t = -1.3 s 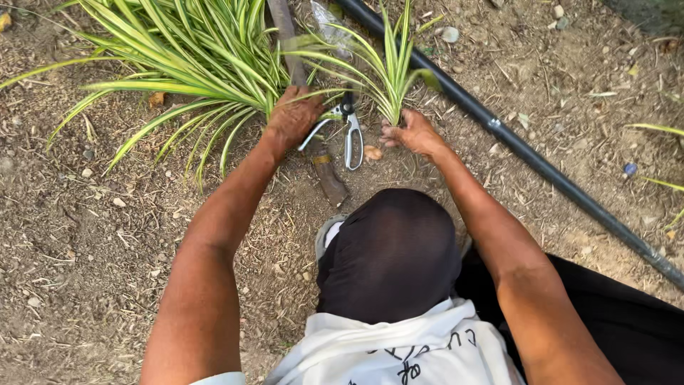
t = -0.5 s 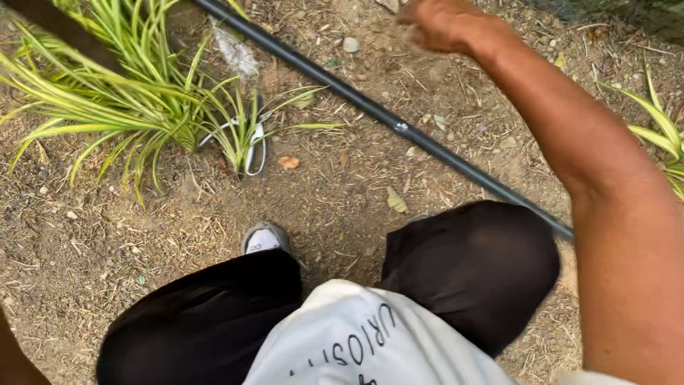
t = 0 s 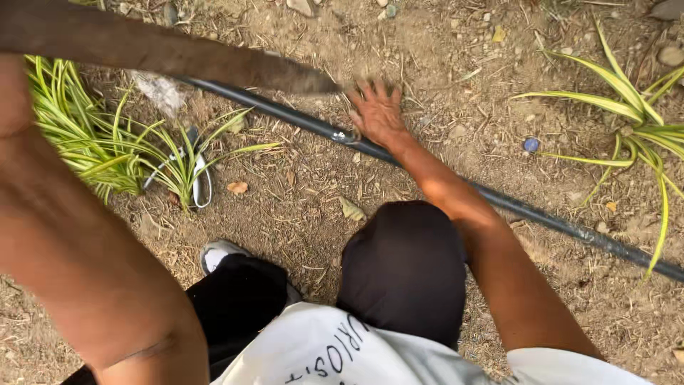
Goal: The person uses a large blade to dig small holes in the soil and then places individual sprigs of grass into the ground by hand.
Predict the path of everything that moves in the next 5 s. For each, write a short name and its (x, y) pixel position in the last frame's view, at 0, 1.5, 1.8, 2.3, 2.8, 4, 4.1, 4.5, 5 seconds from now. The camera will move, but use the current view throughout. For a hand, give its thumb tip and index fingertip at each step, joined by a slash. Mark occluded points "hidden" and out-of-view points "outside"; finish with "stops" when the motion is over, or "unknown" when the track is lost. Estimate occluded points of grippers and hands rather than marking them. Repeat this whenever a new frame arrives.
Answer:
machete with wooden handle: (107, 41) (163, 6) (215, 57) (185, 90) hidden (219, 43) (205, 54) (178, 91) (140, 22)
left hand: outside/(42, 15) outside/(172, 19) (186, 27)/(223, 56) (124, 63)/(159, 77) unknown
right hand: (348, 115)/(346, 84) (416, 125)/(418, 110) (387, 105)/(392, 102) (367, 80)/(366, 60) (388, 84)/(368, 67) (364, 102)/(365, 70) (357, 99)/(365, 72) (350, 103)/(358, 78) (354, 109)/(355, 97)

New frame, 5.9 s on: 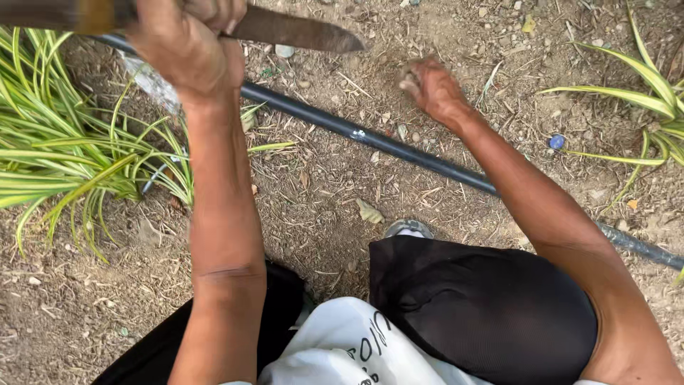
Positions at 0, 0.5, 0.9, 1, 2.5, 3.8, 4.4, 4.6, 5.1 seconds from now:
machete with wooden handle: (192, 18) (183, 79) (193, 95) (202, 80) (218, 40) (199, 92) (405, 21) (454, 54) (540, 113)
left hand: outside/(188, 12) (137, 59)/(178, 83) (137, 73)/(177, 94) (138, 50)/(188, 81) outside/(231, 13) (130, 74)/(172, 84) (402, 3)/(395, 18) (528, 22)/(513, 35) (543, 127)/(534, 113)
right hand: (401, 84)/(404, 85) (389, 81)/(378, 50) (376, 74)/(366, 38) (374, 73)/(375, 42) (399, 82)/(395, 62) (415, 87)/(414, 76) (469, 91)/(469, 84) (494, 89)/(493, 84) (465, 137)/(471, 131)

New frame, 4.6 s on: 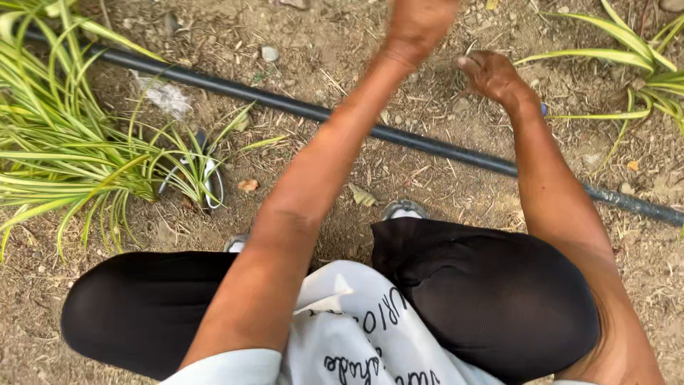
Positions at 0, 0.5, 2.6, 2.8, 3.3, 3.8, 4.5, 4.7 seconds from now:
machete with wooden handle: (398, 36) (508, 81) hidden (444, 24) (481, 30) (430, 38) outside outside
left hand: outside/(451, 10) (512, 94)/(504, 84) (422, 7)/(426, 17) (445, 35)/(458, 18) (480, 45)/(496, 27) (440, 35)/(445, 23) unknown
right hand: (458, 67)/(461, 65) (449, 123)/(456, 116) (429, 103)/(432, 94) (439, 117)/(437, 103) (445, 128)/(450, 113) (455, 86)/(444, 91) (419, 82)/(417, 69) (380, 87)/(377, 55)

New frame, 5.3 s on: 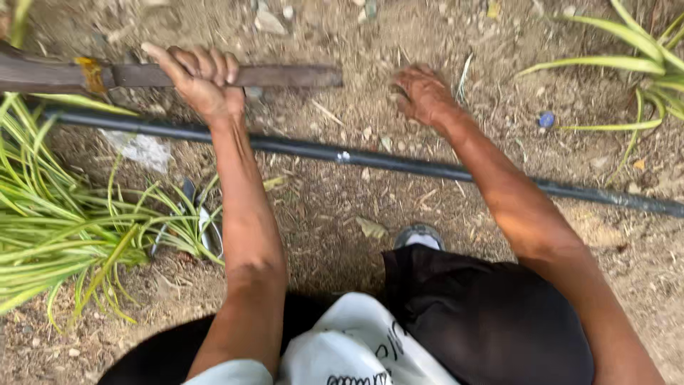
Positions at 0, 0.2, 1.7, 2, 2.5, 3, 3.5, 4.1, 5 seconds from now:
machete with wooden handle: (176, 76) (111, 44) (172, 125) (141, 108) (153, 79) (225, 69) (480, 180) (393, 51) (498, 87)
left hand: (146, 64)/(192, 86) (87, 32)/(155, 58) (148, 101)/(185, 108) (114, 89)/(172, 114) (136, 62)/(180, 76) (241, 60)/(267, 84) (478, 171)/(505, 174) (405, 57)/(411, 52) (508, 91)/(510, 90)
right hand: (393, 104)/(386, 77) (357, 104)/(355, 64) (357, 113)/(336, 71) (343, 124)/(330, 73) (365, 113)/(358, 100) (403, 112)/(397, 107) (507, 125)/(498, 112) (459, 133)/(452, 121) (494, 118)/(489, 112)

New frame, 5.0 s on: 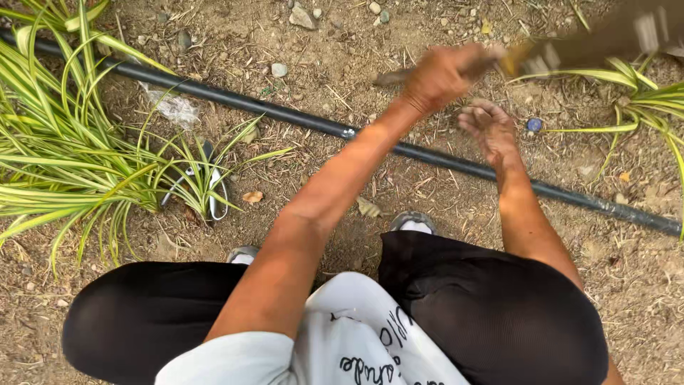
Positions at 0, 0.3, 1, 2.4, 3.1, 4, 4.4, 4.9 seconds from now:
machete with wooden handle: (476, 66) outside (202, 31) (191, 28) (164, 11) (178, 59) (199, 37) (157, 19)
left hand: (484, 70)/(485, 69) outside (199, 5)/(234, 41) (187, 1)/(213, 17) outside/(218, 31) (168, 28)/(209, 63) (205, 9)/(234, 34) (157, 6)/(198, 34)
right hand: (476, 106)/(472, 101) (409, 85)/(404, 79) (357, 62)/(348, 48) (369, 82)/(365, 58) (353, 68)/(347, 69) (348, 65)/(355, 72) (361, 71)/(363, 82) (411, 104)/(419, 112)

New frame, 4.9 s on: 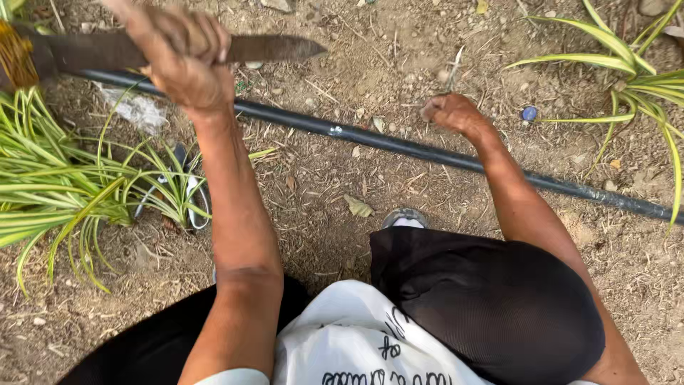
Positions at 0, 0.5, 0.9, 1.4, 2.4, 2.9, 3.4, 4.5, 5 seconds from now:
machete with wooden handle: (134, 49) (149, 59) (143, 25) (433, 121) (413, 10) (512, 110) (429, 4) (194, 6) (169, 93)
left hand: (133, 36)/(183, 60) (136, 31)/(177, 60) outside/(190, 46) (444, 126)/(432, 135) (448, 23)/(435, 44) (488, 101)/(503, 91) outside/(449, 14) outside/(227, 4) (166, 60)/(206, 87)
right hand: (417, 109)/(424, 116) (371, 77)/(364, 57) (359, 93)/(353, 76) (449, 74)/(447, 56) (476, 93)/(464, 85) (465, 118)/(465, 115) (455, 109)/(455, 93) (371, 78)/(362, 52) (339, 91)/(339, 37)

